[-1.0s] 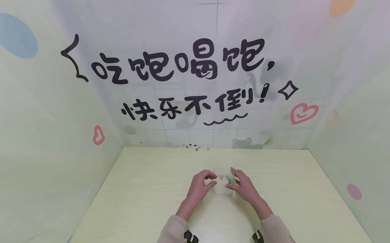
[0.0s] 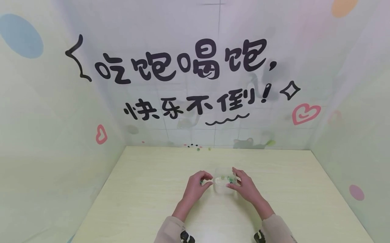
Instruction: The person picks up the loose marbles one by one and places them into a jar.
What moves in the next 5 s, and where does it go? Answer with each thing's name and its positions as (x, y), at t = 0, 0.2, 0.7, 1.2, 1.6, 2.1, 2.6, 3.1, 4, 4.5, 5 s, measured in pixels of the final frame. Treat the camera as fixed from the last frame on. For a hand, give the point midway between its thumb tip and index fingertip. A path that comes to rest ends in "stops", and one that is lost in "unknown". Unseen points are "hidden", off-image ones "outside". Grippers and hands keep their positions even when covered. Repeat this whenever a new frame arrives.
left hand: (207, 180) (206, 180) (201, 178) (196, 178) (193, 179) stops

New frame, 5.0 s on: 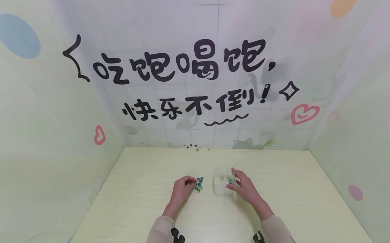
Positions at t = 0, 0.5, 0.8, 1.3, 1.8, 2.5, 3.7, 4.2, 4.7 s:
dark blue glass marble: (201, 178) (201, 178) (201, 178) (202, 178) (207, 178) (218, 179) stops
left hand: (191, 182) (192, 180) (194, 179) (197, 177) (202, 176) (213, 178) (193, 180) (191, 186) (192, 188)

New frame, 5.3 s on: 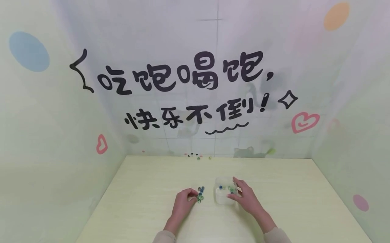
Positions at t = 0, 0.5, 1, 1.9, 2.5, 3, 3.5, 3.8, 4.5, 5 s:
teal green glass marble: (198, 195) (198, 195) (201, 191) (216, 188) (217, 191) stops
left hand: (193, 197) (192, 195) (195, 191) (211, 186) (200, 184) (193, 189) (193, 193) (193, 195) (194, 197) (195, 200)

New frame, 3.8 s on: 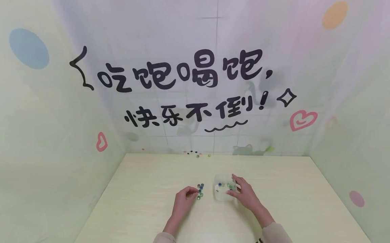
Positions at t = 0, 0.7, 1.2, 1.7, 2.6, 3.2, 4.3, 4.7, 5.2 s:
green glass marble: (199, 198) (199, 198) (199, 198) (199, 197) (201, 191) (206, 188) (213, 186) (215, 186) (217, 186)
left hand: (192, 192) (194, 194) (195, 197) (195, 197) (197, 192) (201, 187) (208, 185) (210, 185) (212, 185)

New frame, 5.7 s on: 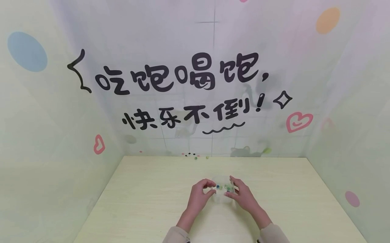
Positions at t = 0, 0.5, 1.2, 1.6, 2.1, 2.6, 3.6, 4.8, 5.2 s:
left hand: (210, 187) (207, 187) (202, 187) (199, 190) (196, 193) (196, 195) (196, 199) stops

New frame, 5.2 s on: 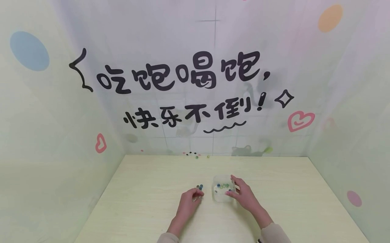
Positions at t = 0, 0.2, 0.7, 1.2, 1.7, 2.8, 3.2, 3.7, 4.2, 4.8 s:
blue glass marble: (202, 194) (202, 195) (203, 194) (205, 192) (207, 190) (212, 186) (213, 186) (216, 187) (216, 189) hidden
left hand: (197, 197) (198, 197) (199, 195) (200, 192) (202, 190) (207, 186) (209, 185) (211, 186) (210, 184) (204, 184)

